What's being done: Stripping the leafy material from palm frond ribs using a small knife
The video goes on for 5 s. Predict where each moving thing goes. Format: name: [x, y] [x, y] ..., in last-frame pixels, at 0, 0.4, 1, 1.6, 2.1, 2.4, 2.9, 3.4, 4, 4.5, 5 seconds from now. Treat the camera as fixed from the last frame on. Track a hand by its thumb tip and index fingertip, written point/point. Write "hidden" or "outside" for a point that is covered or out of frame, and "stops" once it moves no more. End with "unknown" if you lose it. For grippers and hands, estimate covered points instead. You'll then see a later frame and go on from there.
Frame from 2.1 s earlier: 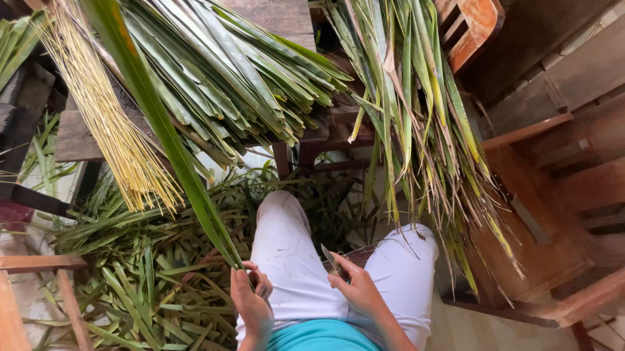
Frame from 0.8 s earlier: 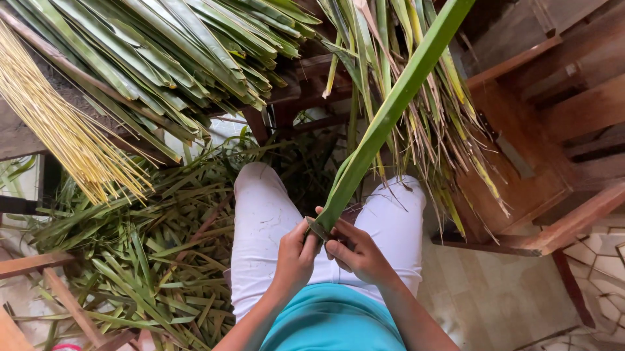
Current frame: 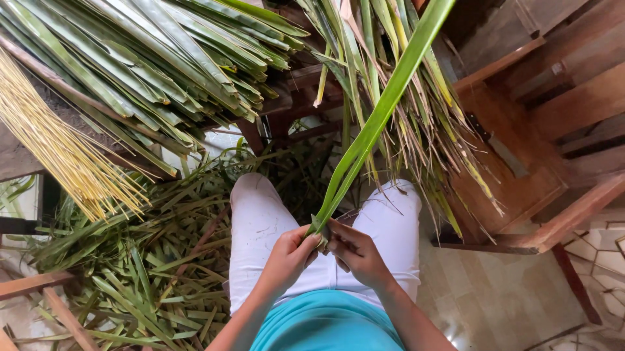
small knife with teal handle: [327, 239] [336, 228] [364, 234] [366, 236] [355, 230] [351, 223] [358, 221] [341, 239] [332, 245] [367, 208] [351, 223]
long green palm leaflet with thin rib: [383, 112] [393, 116] [394, 138] [399, 144] [396, 154] [395, 130] [366, 157] [344, 167] [325, 193] [301, 221] [311, 224]
left hand: [318, 237]/[323, 250] [320, 240]/[323, 250] [304, 262]/[305, 270] [306, 258]/[321, 243] [346, 241]/[320, 172] [334, 212]/[334, 173] [297, 237]/[290, 232] [309, 233]/[311, 227] [315, 232]/[321, 220] [271, 261]/[279, 254] [322, 235]/[331, 227]
right hand: [332, 248]/[324, 220] [335, 237]/[332, 213] [363, 217]/[359, 194] [365, 217]/[366, 191] [354, 212]/[360, 186] [348, 204]/[356, 179] [354, 199]/[356, 175] [334, 221]/[334, 193] [327, 228]/[325, 199] [364, 190]/[364, 165] [348, 207]/[351, 182]

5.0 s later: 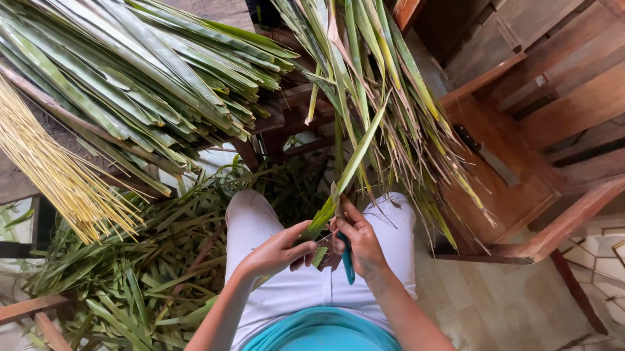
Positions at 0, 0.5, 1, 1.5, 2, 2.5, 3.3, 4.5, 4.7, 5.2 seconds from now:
small knife with teal handle: [343, 234] [373, 207] [362, 218] [309, 236] [311, 232] [311, 253] [322, 253] [346, 231] [350, 227] [377, 198]
long green palm leaflet with thin rib: [303, 237] [276, 251] [269, 217] [276, 196] [254, 170] [298, 211] [310, 225] [302, 238] [294, 241] [242, 252]
left hand: [313, 247]/[322, 239] [264, 269]/[278, 269] [259, 228]/[278, 236] [274, 205]/[277, 197] [255, 190]/[265, 173] [290, 227]/[296, 215] [305, 238]/[306, 231] [292, 256]/[295, 232] [279, 258]/[283, 236] [239, 265]/[238, 244]
right hand: [338, 219]/[341, 194] [371, 187]/[373, 162] [359, 196]/[356, 171] [297, 225]/[307, 194] [298, 224]/[308, 193] [300, 242]/[303, 202] [310, 235]/[302, 208] [341, 217]/[334, 196] [343, 210]/[339, 188] [369, 188]/[371, 161]

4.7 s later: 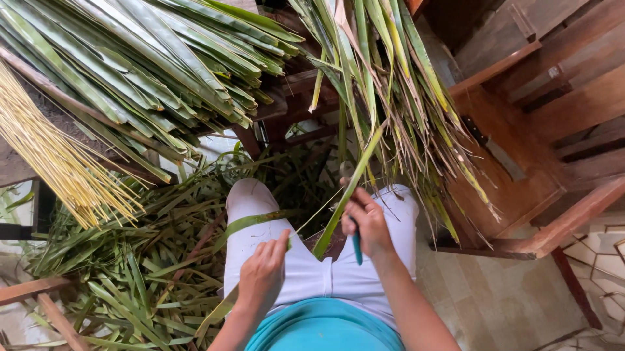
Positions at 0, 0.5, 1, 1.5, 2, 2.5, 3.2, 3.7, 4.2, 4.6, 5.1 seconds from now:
small knife with teal handle: [353, 219] [381, 191] [316, 247] [364, 220] [397, 199] [322, 248] [321, 255] [360, 224] [394, 196] [338, 233] [379, 206]
long green palm leaflet with thin rib: [296, 232] [244, 242] [303, 210] [285, 227] [271, 230] [301, 218] [302, 225] [289, 245] [271, 254] [287, 245] [273, 263]
left hand: [281, 249]/[285, 227] [240, 255]/[239, 234] [294, 224]/[296, 217] [275, 240]/[279, 223] [262, 243]/[262, 234] [297, 229]/[299, 247] [294, 240]/[299, 251] [280, 258]/[284, 273] [265, 264]/[267, 282] [282, 256]/[281, 275] [268, 271]/[266, 292]
right hand: [346, 202]/[342, 180] [374, 181]/[376, 153] [308, 236]/[304, 209] [355, 201]/[345, 177] [394, 176]/[395, 150] [314, 238]/[306, 211] [313, 250]/[302, 222] [352, 213]/[344, 189] [390, 178]/[395, 151] [332, 228]/[329, 197] [372, 194]/[372, 168]

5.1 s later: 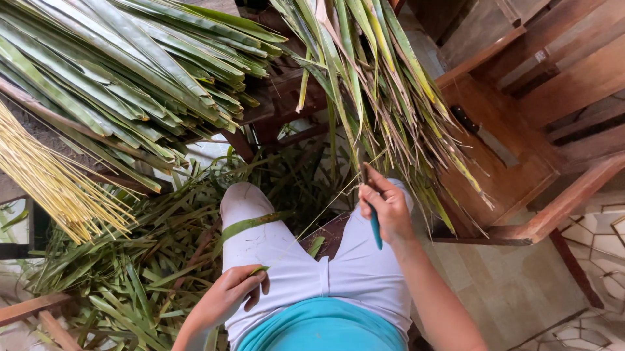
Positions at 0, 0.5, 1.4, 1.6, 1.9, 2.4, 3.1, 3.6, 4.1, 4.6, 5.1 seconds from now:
small knife with teal handle: [371, 203] [348, 237] [391, 192] [350, 234] [338, 229] [399, 196] [346, 227] [319, 252] [323, 246] [326, 240] [345, 220]
long green palm leaflet with thin rib: [269, 266] [268, 250] [256, 251] [268, 248] [282, 246] [256, 252] [310, 219] [321, 202] [319, 209] [320, 209] [301, 226]
left hand: [264, 274]/[263, 296] [262, 259]/[265, 261] [246, 267]/[248, 255] [262, 260]/[267, 259] [273, 261]/[281, 267] [246, 267]/[256, 273] [291, 248]/[297, 238] [297, 231]/[298, 230] [297, 227]/[304, 212] [299, 226]/[306, 211] [284, 248]/[290, 218]
right hand: [363, 191]/[362, 164] [339, 223]/[342, 188] [388, 174]/[388, 153] [339, 221]/[337, 187] [331, 224]/[327, 194] [396, 176]/[399, 153] [342, 213]/[338, 185] [310, 245]/[310, 207] [313, 233]/[310, 205] [318, 230]/[310, 217] [337, 204]/[330, 185]

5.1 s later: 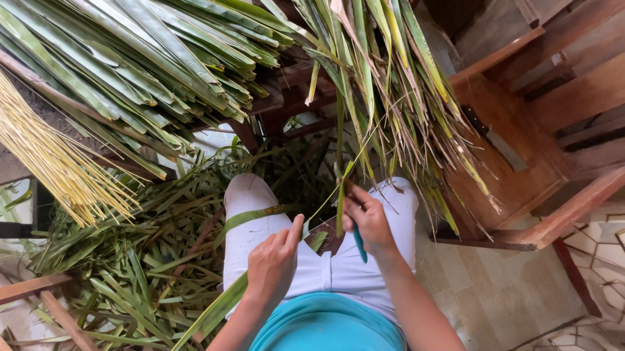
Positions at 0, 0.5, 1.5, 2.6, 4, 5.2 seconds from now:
small knife with teal handle: [352, 216] [330, 233] [330, 243] [328, 250] [322, 251] [359, 207]
long green palm leaflet with thin rib: [308, 221] [299, 205] [306, 211] [309, 221] [333, 195] [312, 200]
left hand: [289, 242]/[297, 213] [279, 226]/[282, 198] [292, 233]/[296, 230] [288, 242]/[294, 244] [294, 230]/[302, 221] [282, 235]/[283, 204]
right hand: [345, 201]/[338, 181] [320, 224]/[318, 191] [321, 236]/[313, 204] [318, 240]/[306, 215] [312, 243]/[310, 208] [350, 193]/[354, 163]

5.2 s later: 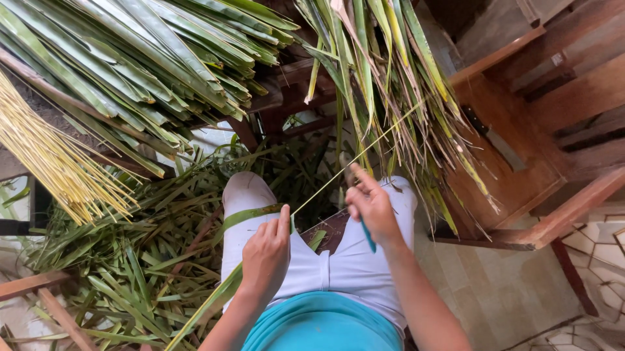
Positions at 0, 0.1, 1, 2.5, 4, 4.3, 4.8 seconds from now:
small knife with teal handle: [358, 206] [340, 226] [363, 213] [340, 233] [330, 233] [340, 219] [324, 240]
long green palm leaflet with thin rib: [311, 199] [313, 195] [315, 203] [336, 182] [345, 186] [338, 183] [337, 181]
left hand: [281, 233]/[282, 203] [285, 229]/[285, 198] [282, 234]/[285, 209] [295, 236]/[301, 221] [300, 225]/[309, 208] [297, 230]/[305, 211] [300, 225]/[301, 220]
right hand: [349, 191]/[353, 162] [329, 214]/[329, 181] [357, 190]/[346, 171] [334, 214]/[326, 188] [318, 219]/[316, 222] [332, 208]/[329, 208] [316, 233]/[307, 204]

